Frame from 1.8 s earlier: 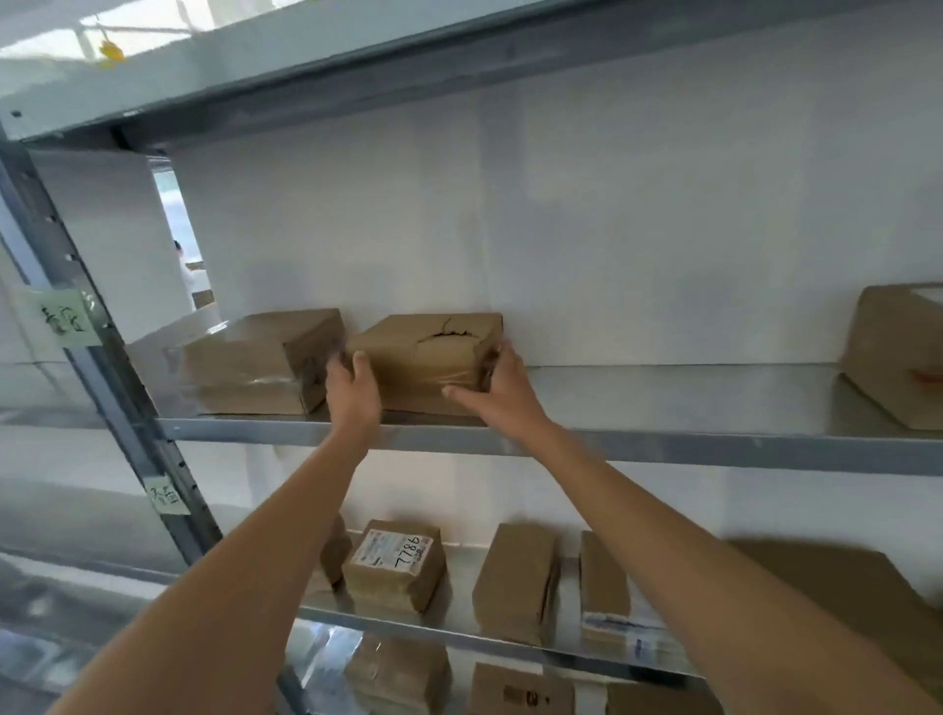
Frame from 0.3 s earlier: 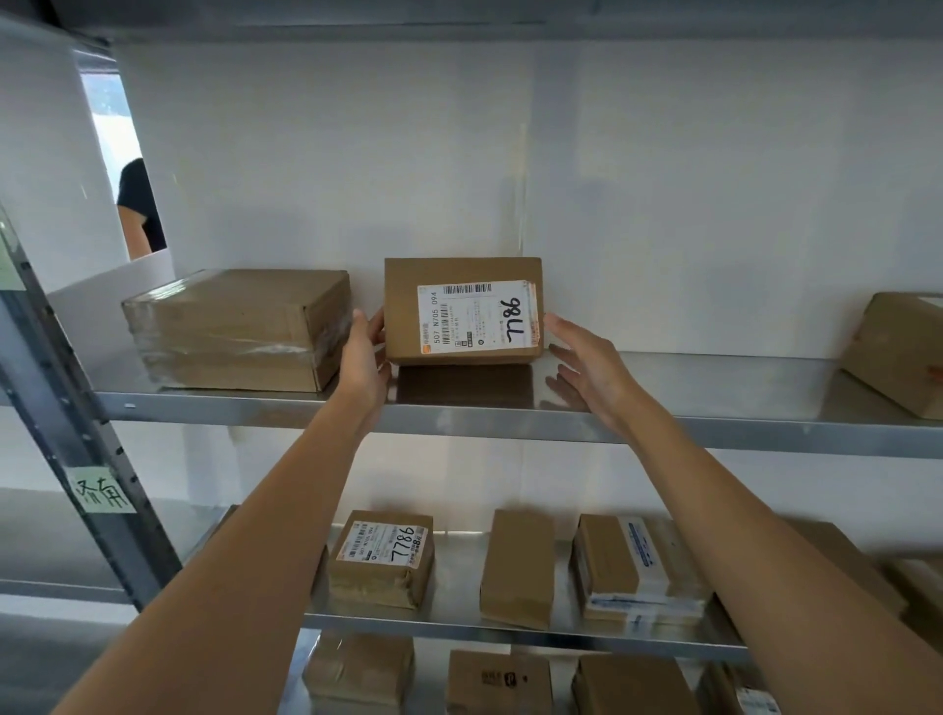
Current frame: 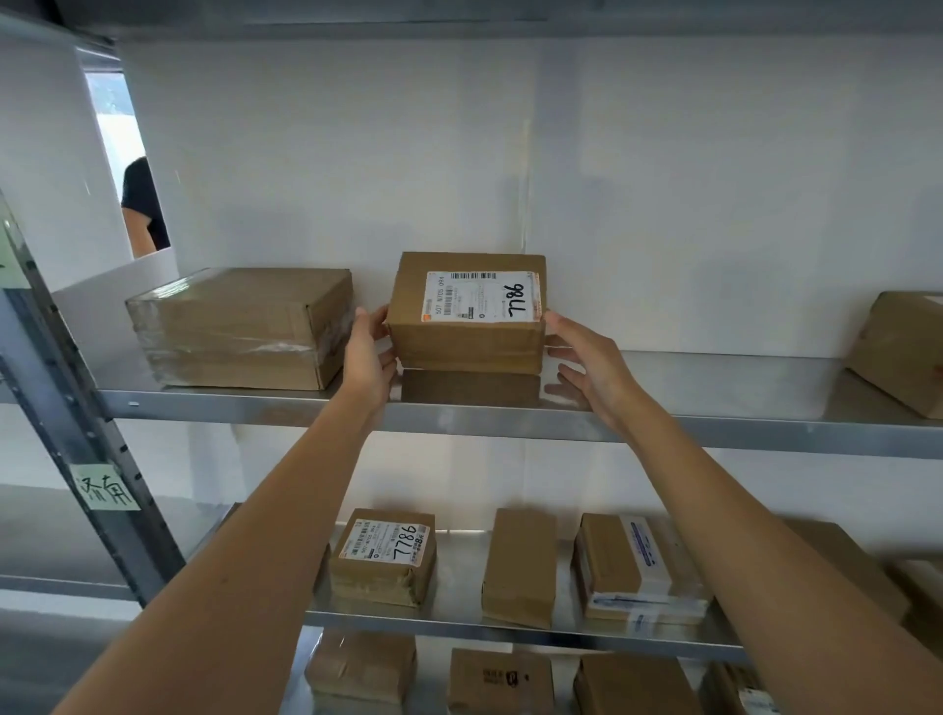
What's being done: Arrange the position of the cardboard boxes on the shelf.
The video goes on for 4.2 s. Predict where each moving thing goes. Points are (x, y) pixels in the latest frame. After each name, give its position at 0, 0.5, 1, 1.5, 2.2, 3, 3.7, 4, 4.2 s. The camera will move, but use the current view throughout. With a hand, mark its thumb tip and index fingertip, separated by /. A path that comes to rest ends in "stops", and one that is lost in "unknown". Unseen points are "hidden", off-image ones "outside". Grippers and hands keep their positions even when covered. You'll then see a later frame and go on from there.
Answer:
medium brown box with 7786 label: (467, 311) (477, 332) (509, 332) stops
large brown box with clear tape: (245, 327) (245, 327) (245, 327) (245, 327) (253, 324) (253, 286) (249, 293) (236, 292) (237, 293)
left hand: (366, 313)/(399, 308) (387, 307)/(418, 320) (406, 306)/(429, 320) (127, 240)/(119, 208) (97, 297)/(182, 315) (112, 324)/(175, 316) (107, 326)/(169, 314) (99, 325)/(162, 313) (109, 325)/(163, 309)
right hand: (548, 311)/(538, 319) (553, 308)/(542, 326) (575, 301)/(568, 323) (350, 245)/(354, 250) (351, 300)/(342, 315) (368, 301)/(347, 303) (349, 303)/(337, 300) (342, 305)/(324, 310) (341, 306)/(325, 309)

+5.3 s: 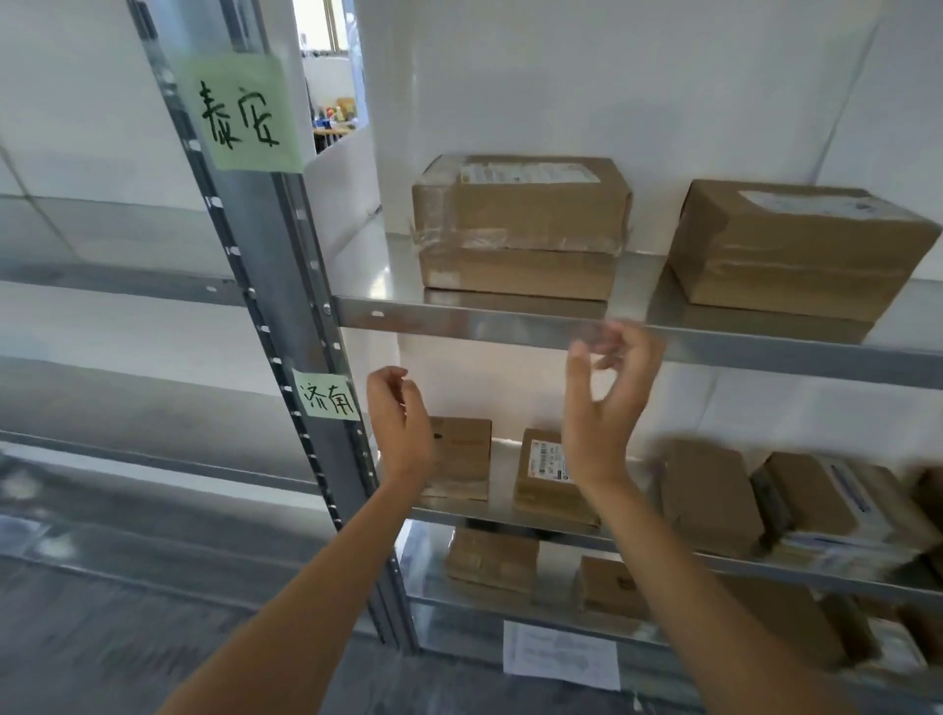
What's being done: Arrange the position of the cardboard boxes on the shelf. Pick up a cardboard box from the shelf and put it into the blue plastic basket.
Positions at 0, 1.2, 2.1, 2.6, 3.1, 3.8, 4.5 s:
small brown box with 超期 note: (458, 457) (454, 421) (451, 451) (523, 489) outside outside hidden
left hand: (404, 383)/(407, 370) (391, 404)/(414, 403) (398, 433)/(421, 426) (453, 448)/(478, 446) (779, 652)/(838, 704) outside outside
right hand: (576, 344)/(598, 326) (512, 423)/(503, 435) (513, 451)/(514, 453) (592, 509)/(577, 490) outside outside unknown

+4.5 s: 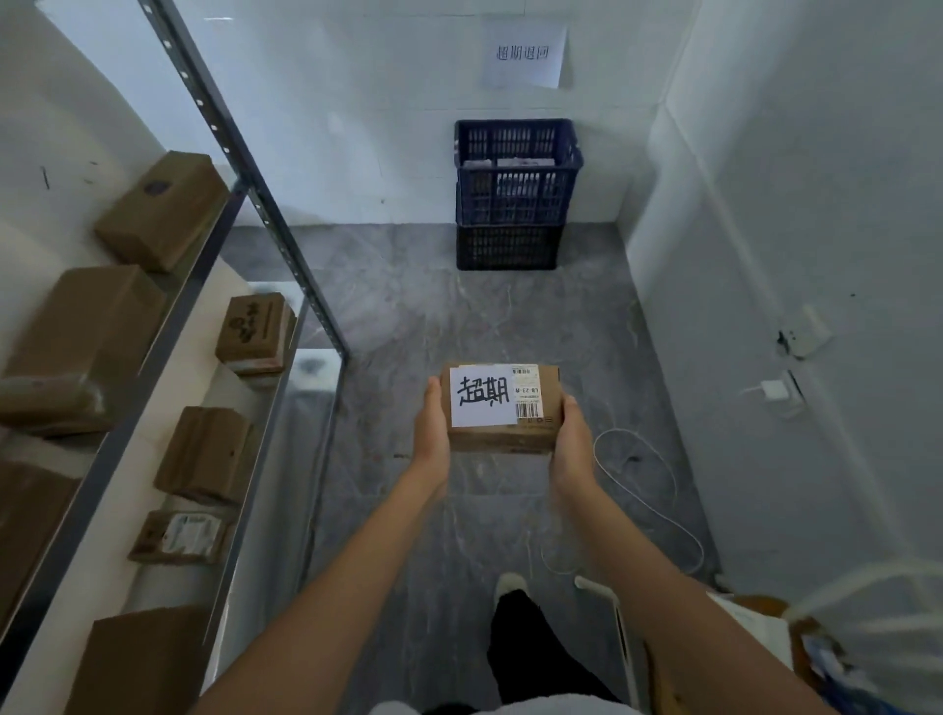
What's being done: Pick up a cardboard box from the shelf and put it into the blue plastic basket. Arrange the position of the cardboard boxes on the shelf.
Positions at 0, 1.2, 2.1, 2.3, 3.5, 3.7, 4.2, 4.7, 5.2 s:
small brown box with 超期 note: (502, 405) (541, 155) (522, 94) (517, 95) (481, 183) (480, 171) (479, 146) (479, 146) hidden
left hand: (435, 382)/(477, 390) (508, 147)/(517, 145) (500, 90)/(500, 102) (496, 91)/(494, 104) (464, 183)/(462, 192) (467, 170)/(463, 178) (478, 105)/(476, 119) (453, 98)/(440, 114) (436, 118)/(432, 141)
right hand: (563, 396)/(529, 394) (577, 155)/(561, 162) (548, 95)/(540, 106) (540, 97)/(534, 109) (496, 181)/(492, 191) (495, 173)/(497, 185) (487, 105)/(489, 116) (458, 91)/(453, 103) (427, 125)/(419, 144)

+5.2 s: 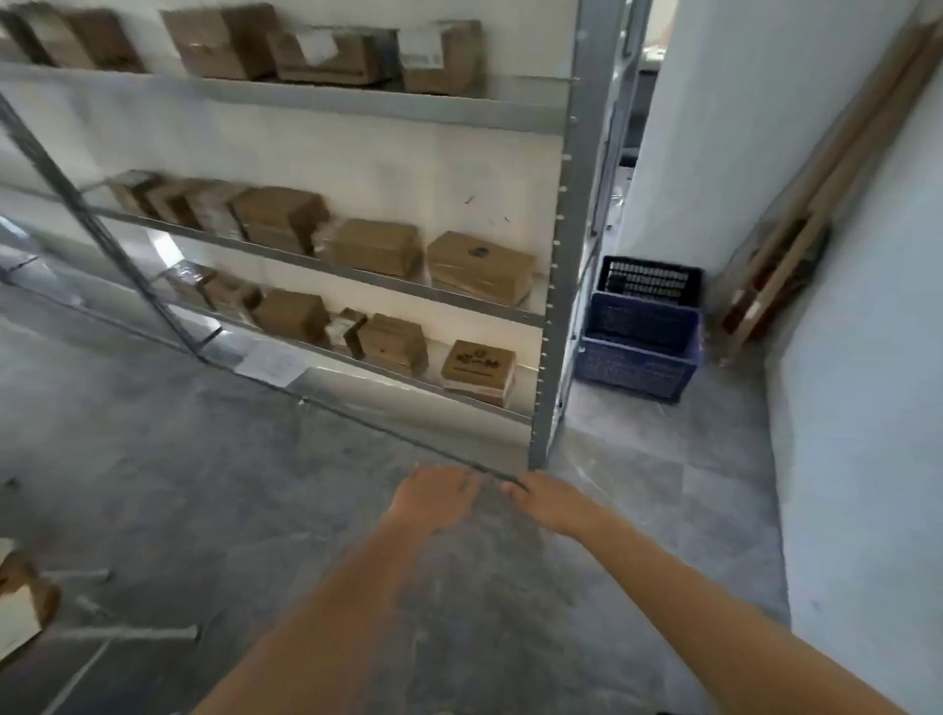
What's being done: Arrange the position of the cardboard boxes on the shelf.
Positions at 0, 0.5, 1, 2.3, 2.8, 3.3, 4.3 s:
left hand: (469, 479)/(464, 482) (212, 433)/(202, 438) (144, 334)/(130, 345) (56, 224)/(46, 226) (117, 159)/(125, 162) (100, 172)/(109, 182) (94, 163)/(106, 169)
right hand: (502, 483)/(510, 485) (277, 416)/(299, 393) (188, 328)/(207, 320) (99, 218)/(116, 213) (122, 168)/(134, 168) (143, 182)/(141, 189) (124, 162)/(135, 171)

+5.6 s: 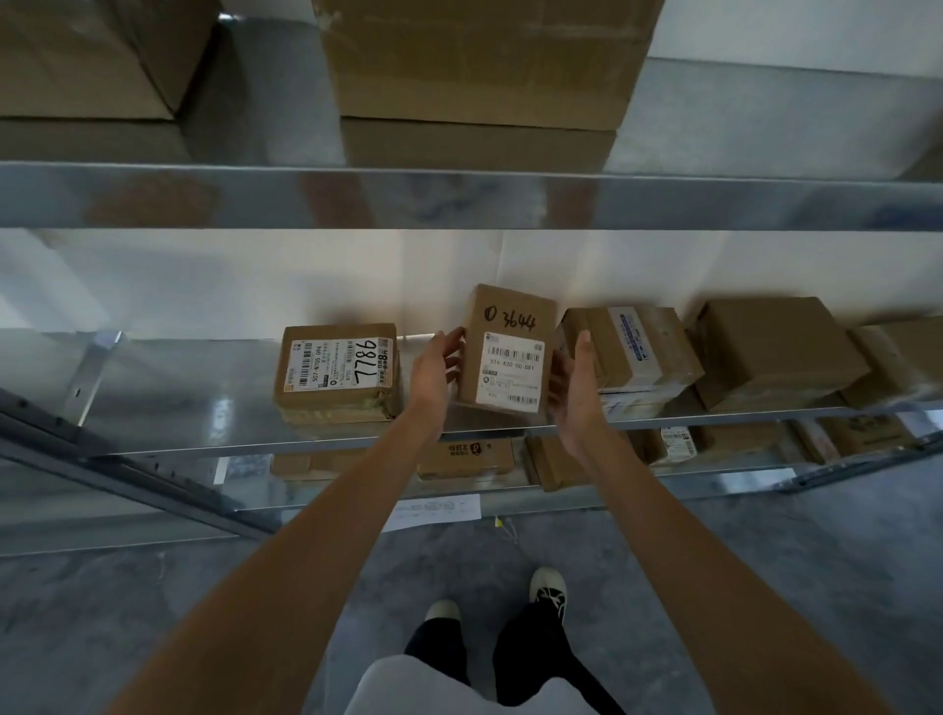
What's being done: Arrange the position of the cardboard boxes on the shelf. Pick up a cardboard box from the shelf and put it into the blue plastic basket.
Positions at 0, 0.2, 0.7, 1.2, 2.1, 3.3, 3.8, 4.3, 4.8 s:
narrow brown box marked 3644: (507, 351) (495, 356) (487, 362) stops
brown box with blue and white tape: (634, 358) (634, 358) (634, 358) (634, 358) (628, 360) (601, 357) (584, 356) stops
larger brown box with 超期 note: (772, 351) (772, 351) (772, 351) (772, 351) (772, 351) (772, 351) (772, 351) (788, 349) (820, 341)
left hand: (444, 337)/(467, 333) (450, 346)/(466, 347) (435, 343)/(460, 349) (487, 310)/(472, 282) (571, 367)/(578, 355) (567, 335)/(577, 346) (729, 325)/(721, 315) (737, 346)/(734, 351) (727, 326)/(754, 322)
right hand: (577, 336)/(538, 350) (569, 344)/(529, 358) (554, 342)/(518, 357) (619, 335)/(607, 338) (715, 350)/(682, 370) (679, 344)/(656, 361) (859, 336)/(836, 346) (863, 335)/(826, 341) (928, 312)/(863, 327)

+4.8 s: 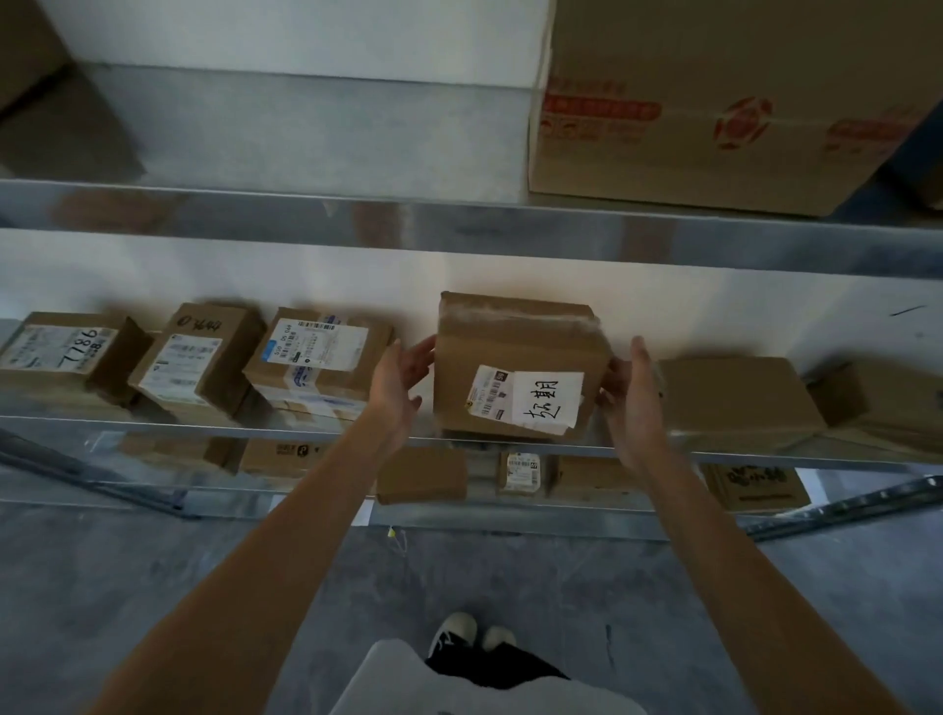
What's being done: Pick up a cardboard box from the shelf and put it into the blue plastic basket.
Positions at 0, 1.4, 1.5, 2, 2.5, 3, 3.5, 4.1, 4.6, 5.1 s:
larger brown box with 超期 note: (519, 369) (553, 434) (575, 442) (818, 596) outside outside outside outside outside outside
left hand: (398, 343)/(441, 341) (503, 331)/(531, 321) (528, 333)/(547, 325) (813, 479)/(830, 490) outside outside outside outside outside outside
right hand: (630, 347)/(588, 359) (619, 439)/(613, 410) (646, 445)/(630, 418) (933, 655)/(866, 628) outside outside outside outside outside outside

